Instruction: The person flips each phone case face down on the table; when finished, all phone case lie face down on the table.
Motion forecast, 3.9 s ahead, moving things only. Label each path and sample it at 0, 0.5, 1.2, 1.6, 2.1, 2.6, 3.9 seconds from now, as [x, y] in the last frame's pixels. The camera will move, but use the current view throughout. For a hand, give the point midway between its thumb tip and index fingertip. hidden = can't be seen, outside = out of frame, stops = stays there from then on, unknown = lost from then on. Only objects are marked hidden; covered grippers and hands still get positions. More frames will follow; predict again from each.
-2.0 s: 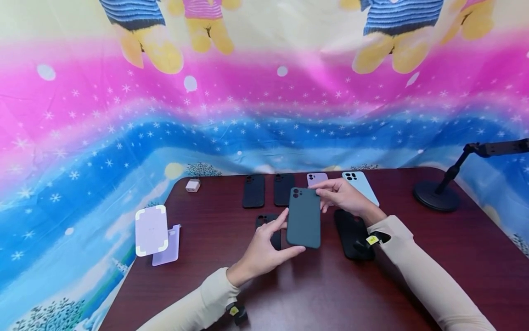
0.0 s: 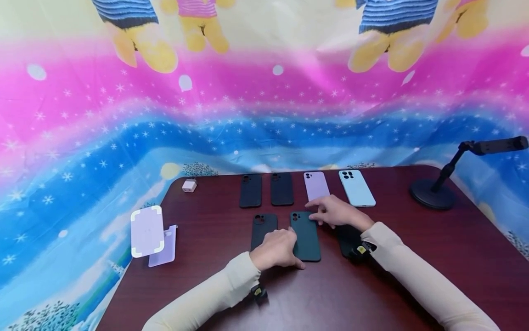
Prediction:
black phone case: [349, 237] [349, 237] [352, 239] [350, 230] [325, 208] [319, 209] [318, 207]
left hand: [302, 247] [334, 250] [352, 271] [345, 257] [323, 229] [316, 229] [315, 230]
right hand: [311, 212] [352, 203] [358, 218] [355, 205] [332, 178] [328, 180] [322, 184]

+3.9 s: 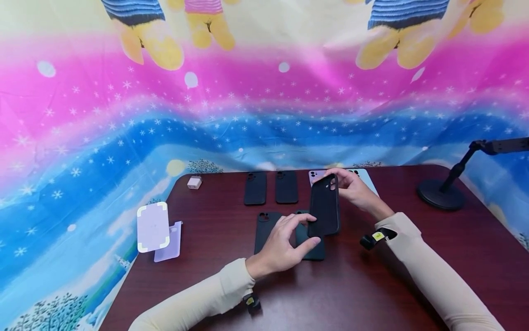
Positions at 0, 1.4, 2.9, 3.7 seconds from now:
black phone case: [324, 206] [317, 205] [325, 214] [355, 229]
left hand: [320, 230] [313, 220] [320, 223] [352, 240]
right hand: [327, 183] [330, 181] [338, 185] [363, 205]

